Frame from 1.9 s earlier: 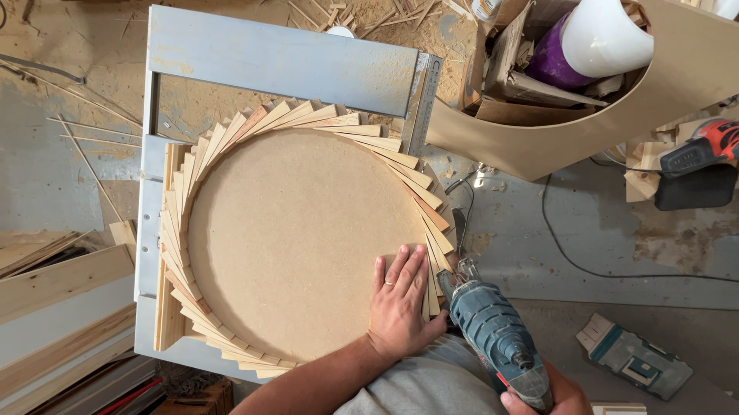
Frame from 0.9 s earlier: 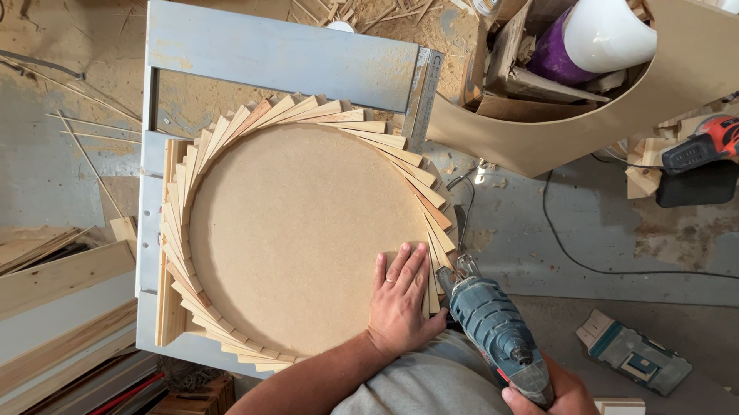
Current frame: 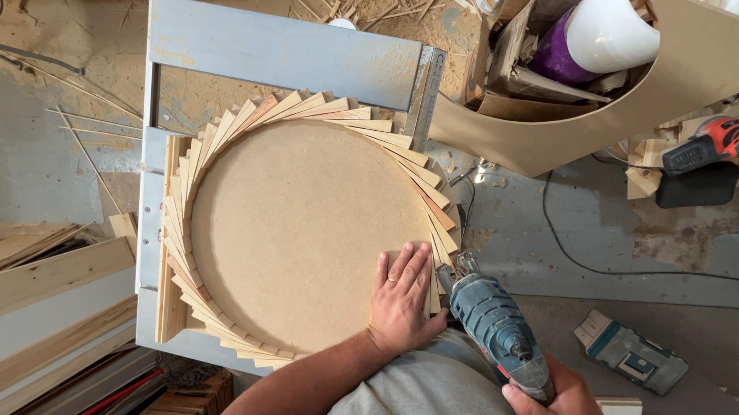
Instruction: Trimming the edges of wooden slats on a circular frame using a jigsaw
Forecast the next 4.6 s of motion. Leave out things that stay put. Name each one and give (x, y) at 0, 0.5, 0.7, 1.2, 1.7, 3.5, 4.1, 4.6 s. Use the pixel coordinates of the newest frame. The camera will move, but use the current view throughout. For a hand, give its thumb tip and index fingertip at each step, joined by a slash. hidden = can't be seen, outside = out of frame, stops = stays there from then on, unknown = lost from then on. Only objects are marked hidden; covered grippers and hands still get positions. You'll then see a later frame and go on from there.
blue jigsaw: (498, 327) (497, 326) (496, 325) (501, 320) (543, 320) (576, 295) (513, 343) (477, 335)
circular frame with wooden slats: (309, 229) (310, 229) (310, 229) (311, 227) (310, 229) (299, 246) (286, 252) (279, 245)
left hand: (442, 313)/(434, 257) (442, 313)/(434, 257) (442, 313)/(434, 258) (443, 314)/(434, 258) (446, 308)/(433, 253) (192, 299)/(185, 306) (411, 335)/(401, 282) (427, 311)/(399, 257)
right hand: (505, 384)/(507, 339) (505, 380)/(503, 340) (505, 380)/(501, 339) (511, 371)/(510, 335) (555, 359)/(548, 327) (602, 321)/(592, 301) (533, 385)/(534, 376) (487, 387)/(478, 351)

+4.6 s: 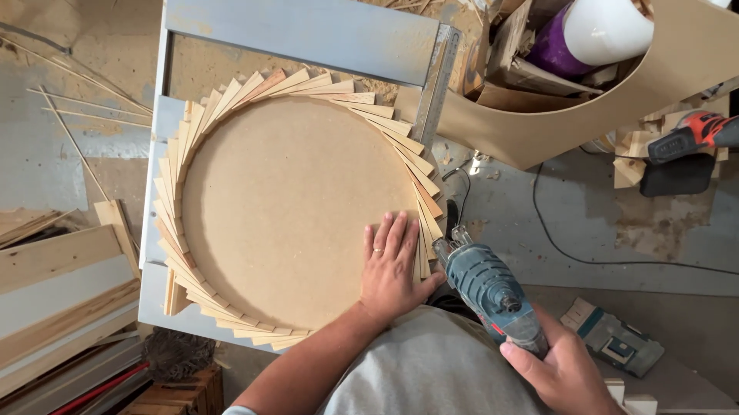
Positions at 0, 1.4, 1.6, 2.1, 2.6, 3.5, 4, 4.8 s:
left hand: (441, 276)/(417, 221) (433, 268)/(419, 218) (433, 268)/(420, 218) (432, 273)/(420, 222) (431, 277)/(422, 225) (432, 279)/(422, 228) (438, 258)/(420, 213) (436, 258)/(420, 212)

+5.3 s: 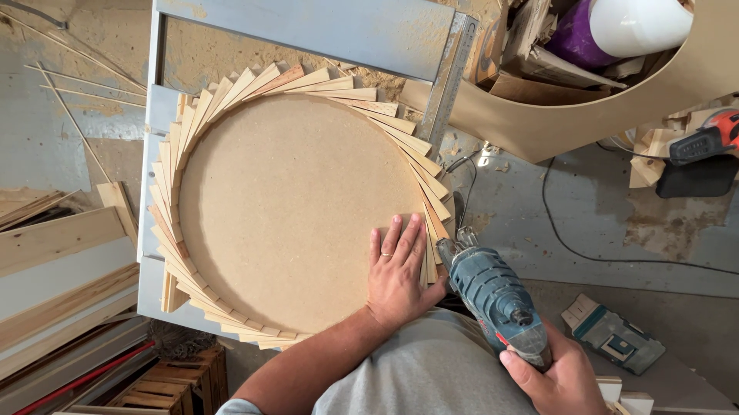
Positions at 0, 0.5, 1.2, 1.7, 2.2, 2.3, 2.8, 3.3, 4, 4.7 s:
left hand: (442, 270)/(426, 228) (441, 272)/(427, 226) (437, 278)/(427, 228) (437, 282)/(426, 231) (435, 287)/(427, 234) (436, 287)/(427, 234) (440, 298)/(419, 241) (442, 273)/(421, 224) (441, 273)/(422, 226) (436, 271)/(419, 226)

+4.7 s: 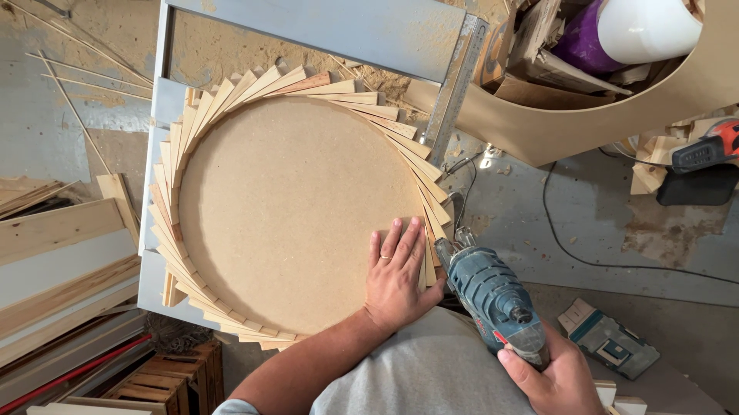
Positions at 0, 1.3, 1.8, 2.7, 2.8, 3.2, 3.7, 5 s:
blue jigsaw: (494, 301) (493, 301) (492, 300) (526, 307) (532, 307) (528, 303) (502, 305) (471, 314)
left hand: (440, 274)/(426, 228) (439, 284)/(428, 234) (440, 287)/(429, 237) (434, 293)/(424, 244) (428, 299)/(420, 248) (421, 304)/(412, 250) (440, 277)/(416, 232) (431, 280)/(415, 226)
right hand: (505, 350)/(503, 328) (506, 350)/(507, 330) (504, 346)/(502, 317) (538, 348)/(533, 318) (544, 345)/(538, 315) (552, 347)/(542, 319) (520, 355)/(514, 329) (470, 368)/(477, 336)

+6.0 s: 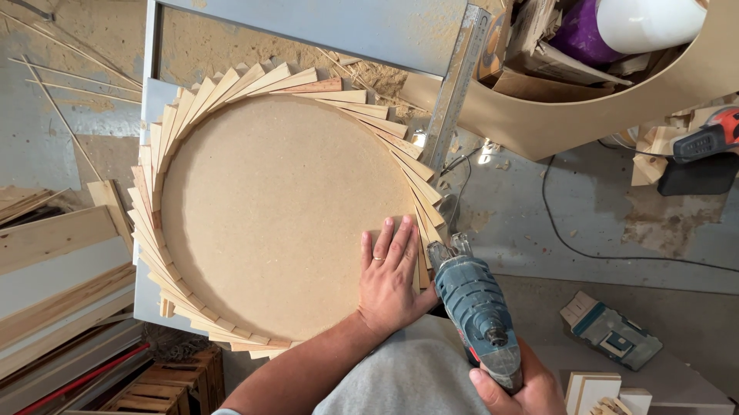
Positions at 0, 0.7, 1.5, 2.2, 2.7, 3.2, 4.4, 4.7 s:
blue jigsaw: (476, 312) (480, 311) (484, 307) (484, 304) (490, 306) (563, 310) (517, 310) (495, 311)
left hand: (440, 277)/(418, 227) (441, 278)/(419, 228) (429, 280)/(420, 234) (426, 288)/(418, 234) (433, 281)/(421, 234) (444, 289)/(445, 247) (451, 277)/(427, 233) (431, 265)/(429, 239)
right hand: (477, 371)/(484, 347) (485, 369)/(489, 342) (491, 358)/(490, 321) (495, 358)/(490, 319) (502, 355)/(502, 321) (583, 321)/(564, 313) (534, 359)/(521, 317) (507, 363)/(495, 321)

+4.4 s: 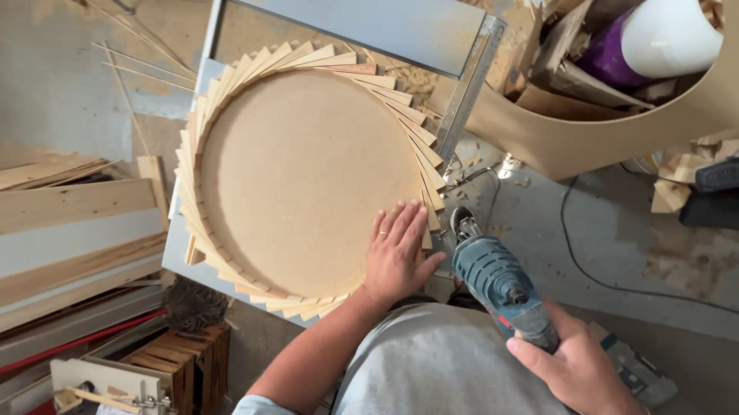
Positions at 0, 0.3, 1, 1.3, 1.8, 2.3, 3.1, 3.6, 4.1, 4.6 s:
blue jigsaw: (502, 290) (481, 288) (473, 288) (473, 286) (472, 284) (473, 284) (472, 277) (557, 306) (617, 305) (626, 256)
circular frame with wooden slats: (309, 181) (305, 175) (305, 172) (304, 170) (303, 170) (302, 170) (304, 174) (309, 187) (321, 209) (318, 219)
left hand: (444, 254)/(425, 209) (426, 241)/(427, 216) (420, 237)/(426, 216) (419, 235)/(425, 216) (419, 236)/(421, 215) (418, 237)/(418, 212) (420, 239)/(418, 212) (435, 255)/(436, 227) (451, 243)/(446, 244) (420, 292)/(381, 256)
right hand: (511, 335)/(506, 299) (483, 332)/(480, 299) (475, 336)/(474, 303) (472, 333)/(469, 300) (473, 330)/(470, 301) (475, 332)/(475, 307) (472, 322)/(473, 288) (559, 332)/(558, 317) (631, 316)/(612, 302) (640, 266)/(617, 264)

